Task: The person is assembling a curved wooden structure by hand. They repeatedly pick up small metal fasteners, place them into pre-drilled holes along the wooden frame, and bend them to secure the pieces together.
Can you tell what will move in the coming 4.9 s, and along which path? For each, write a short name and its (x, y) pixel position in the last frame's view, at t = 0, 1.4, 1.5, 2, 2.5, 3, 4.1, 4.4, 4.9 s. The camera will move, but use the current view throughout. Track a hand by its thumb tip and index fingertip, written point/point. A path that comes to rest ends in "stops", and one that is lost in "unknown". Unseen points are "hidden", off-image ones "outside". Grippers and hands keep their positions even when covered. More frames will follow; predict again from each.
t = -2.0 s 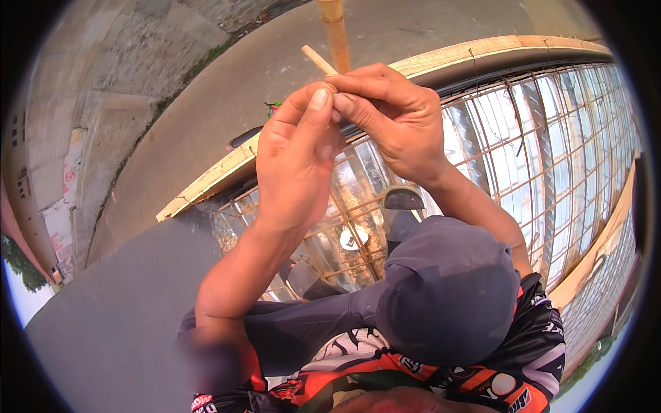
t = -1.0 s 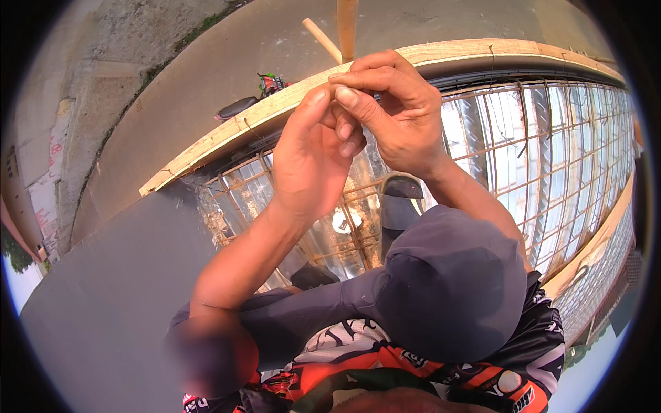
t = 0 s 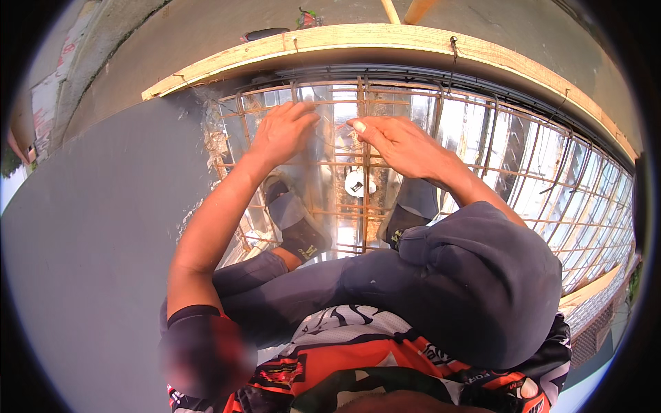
thin metal tie wire: hidden hidden hidden hidden hidden (328, 123) (321, 72) hidden hidden
left hand: (310, 125)/(318, 113) (281, 21)/(277, 21) (282, 28)/(280, 28) (278, 19)/(279, 19) (314, 60)/(290, 26) (310, 69)/(282, 48) (320, 93)/(314, 88) (315, 94)/(316, 83) (304, 93)/(301, 80)
right hand: (361, 126)/(361, 133) (336, 48)/(339, 28) (339, 67)/(343, 45) (340, 49)/(351, 35) (322, 139)/(327, 136) (333, 131)/(331, 139) (339, 54)/(327, 66) (359, 70)/(363, 61) (386, 84)/(388, 64)

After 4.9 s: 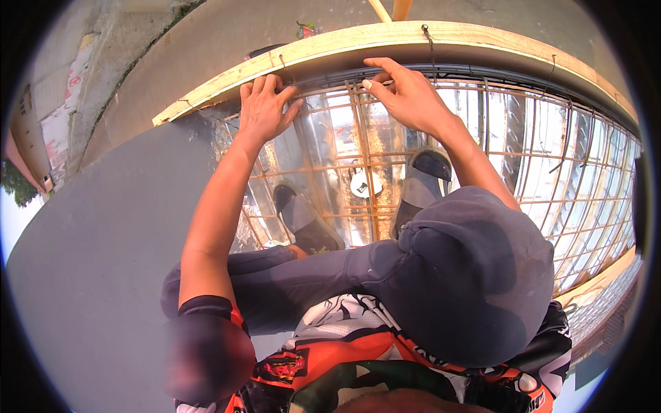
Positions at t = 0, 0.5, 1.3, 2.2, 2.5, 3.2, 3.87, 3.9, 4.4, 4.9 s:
thin metal tie wire: hidden hidden (320, 100) hidden hidden hidden hidden hidden (302, 73) (300, 76)
left hand: (299, 104)/(295, 92) (305, 130)/(301, 121) (305, 111)/(302, 113) (347, 85)/(360, 54) (328, 105)/(314, 84) (304, 62)/(286, 57) (291, 92)/(277, 81) (287, 98)/(276, 87) (299, 73)/(306, 73) (294, 80)/(300, 80)
right hand: (368, 83)/(369, 64) (346, 123)/(342, 106) (349, 100)/(339, 93) (378, 61)/(368, 48) (382, 72)/(375, 62) (309, 101)/(307, 88) (315, 103)/(312, 80) (315, 103)/(313, 80) (308, 85)/(309, 71) (317, 80)/(318, 75)

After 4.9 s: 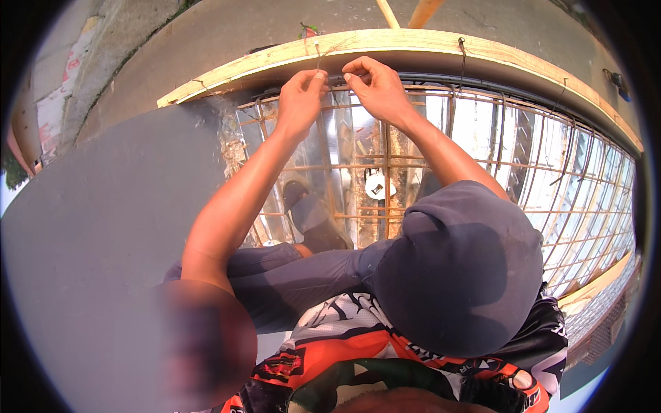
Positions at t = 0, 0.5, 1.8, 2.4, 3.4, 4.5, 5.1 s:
thin metal tie wire: (328, 70) (312, 73) (306, 78) (314, 61) (320, 50) hidden (345, 55)
left hand: (321, 74)/(326, 75) (312, 79)/(313, 76) (308, 90)/(314, 92) (312, 63)/(310, 59) (314, 37)/(308, 32) (308, 65)/(305, 67) (296, 38)/(296, 41)
right hand: (347, 76)/(347, 72) (315, 80)/(314, 76) (343, 97)/(343, 86) (325, 81)/(330, 78) (323, 71)/(329, 83) (345, 97)/(342, 91) (363, 95)/(359, 96)

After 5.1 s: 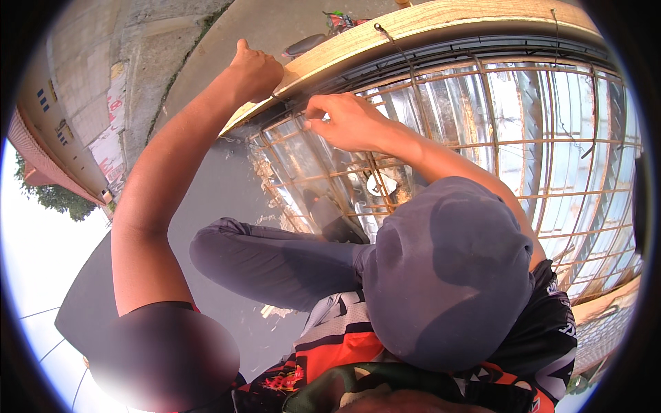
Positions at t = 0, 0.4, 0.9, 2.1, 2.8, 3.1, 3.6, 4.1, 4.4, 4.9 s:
left hand: (254, 85)/(258, 85) (264, 77)/(262, 78) (268, 90)/(264, 94) (322, 122)/(317, 118) (321, 65)/(349, 41) (314, 82)/(338, 67) (331, 75)/(331, 59) (358, 71)/(356, 37) (286, 38)/(291, 46) (402, 79)/(394, 85)
right hand: (310, 123)/(315, 119) (316, 122)/(321, 119) (318, 132)/(322, 127) (321, 132)/(325, 124) (358, 65)/(344, 47) (340, 72)/(328, 56) (347, 65)/(337, 49) (395, 52)/(394, 42) (469, 56)/(481, 61) (414, 57)/(420, 43)

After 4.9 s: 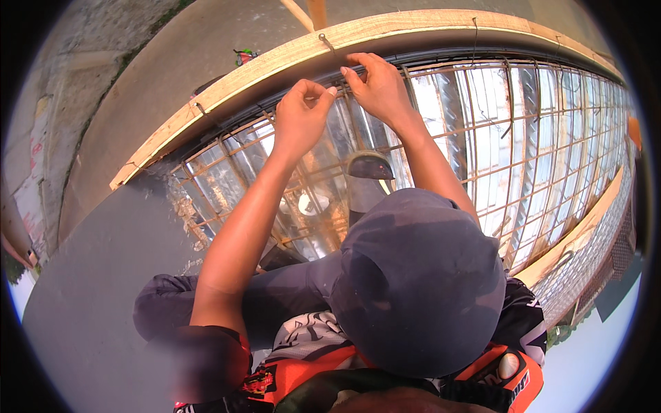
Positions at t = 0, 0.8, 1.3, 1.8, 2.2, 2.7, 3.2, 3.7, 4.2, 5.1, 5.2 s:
white tape measure: (311, 203) (311, 203) (311, 203) (299, 202) (288, 202) (273, 201) (368, 112) (347, 134) (456, 198) (485, 140) (485, 136)
left hand: (333, 91)/(324, 98) (318, 33)/(308, 24) (336, 51)/(323, 25) (297, 97)/(285, 87) (203, 154)/(190, 157) (221, 141)/(215, 139) (312, 74)/(337, 61) (239, 112)/(231, 97) (432, 32)/(413, 10) (424, 21)/(394, 22) (423, 24)/(394, 24)
right hand: (344, 70)/(350, 57) (335, 45)/(340, 42) (336, 78)/(347, 66) (311, 217)/(311, 209) (308, 209)/(303, 200) (281, 208)/(267, 193) (328, 125)/(368, 101) (335, 134)/(331, 115) (457, 191)/(449, 194) (486, 132)/(480, 138) (486, 128)/(482, 133)

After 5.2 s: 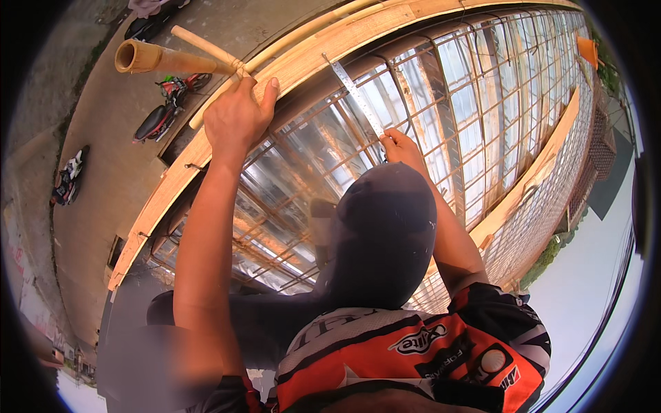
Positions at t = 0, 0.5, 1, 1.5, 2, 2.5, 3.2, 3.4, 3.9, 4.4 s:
white tape measure: (386, 142) (382, 137) (376, 117) (384, 133) (383, 135) (378, 143) (376, 142) (377, 144) (377, 155) (377, 153)
left hand: (274, 81)/(251, 88) (276, 87)/(252, 93) (283, 85)/(257, 94) (276, 82)/(251, 89) (240, 82)/(234, 79) (229, 69)/(226, 71) (208, 77)/(204, 73) (214, 81)/(212, 75) (273, 85)/(268, 44) (282, 92)/(271, 56)
right hand: (384, 137)/(383, 139) (382, 137)/(380, 141) (387, 135)/(381, 141) (381, 132)/(378, 138) (376, 129)/(372, 127) (376, 130)/(372, 126) (374, 126)/(372, 124) (373, 125)/(374, 125) (366, 141)/(383, 138) (364, 141)/(377, 133)

